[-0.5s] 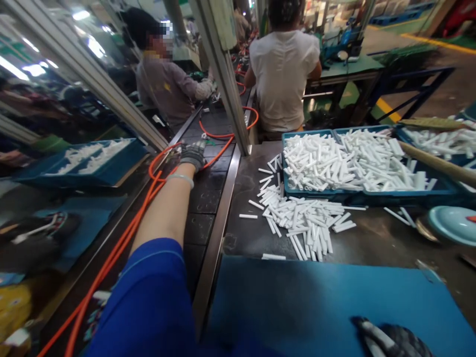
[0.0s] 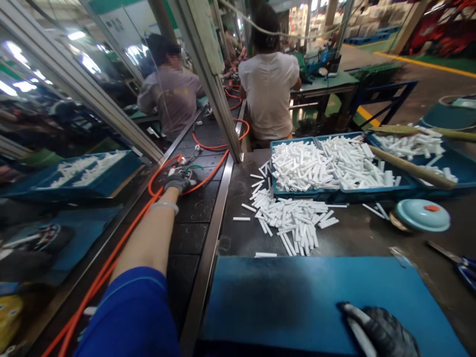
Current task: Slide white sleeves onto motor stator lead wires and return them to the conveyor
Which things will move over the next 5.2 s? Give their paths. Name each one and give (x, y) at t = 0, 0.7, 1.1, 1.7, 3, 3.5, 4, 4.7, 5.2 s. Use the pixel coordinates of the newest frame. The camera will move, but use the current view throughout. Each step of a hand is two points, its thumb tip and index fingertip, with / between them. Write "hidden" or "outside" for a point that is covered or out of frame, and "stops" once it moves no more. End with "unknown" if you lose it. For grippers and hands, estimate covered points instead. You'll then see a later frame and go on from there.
motor stator with orange cable: (192, 195) outside outside outside outside outside outside (303, 346) (293, 334)
right hand: (364, 323)/(346, 300) (348, 324)/(334, 308) (313, 326)/(303, 301) (297, 303)/(283, 286) (280, 290)/(272, 279) (305, 335)/(298, 311) (287, 326)/(283, 298) (309, 285)/(313, 293) (365, 207)/(366, 203)

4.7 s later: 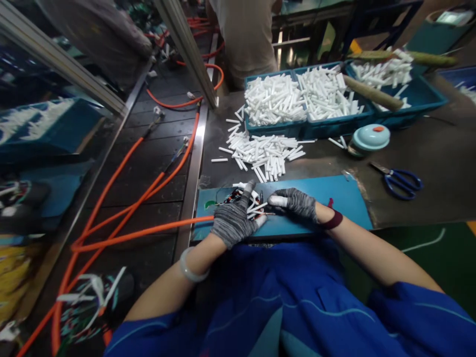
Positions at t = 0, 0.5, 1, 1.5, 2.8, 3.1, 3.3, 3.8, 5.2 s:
white sleeve: (336, 143) (331, 149) (327, 155) (322, 161) (259, 200) (265, 199) (271, 196) stops
white sleeve: (344, 142) (344, 142) (344, 142) (344, 142) (344, 142) (344, 142) (344, 142) (341, 140) (264, 214)
left hand: (263, 216)/(251, 183) (271, 225)/(277, 215) (271, 211)/(272, 209) (244, 223)/(247, 213) (236, 221)/(256, 208) (243, 224)/(254, 209) (251, 233)/(255, 210) (250, 228)/(256, 208) (255, 221)/(257, 209)
right hand: (270, 196)/(275, 206) (329, 144)/(332, 142) unknown

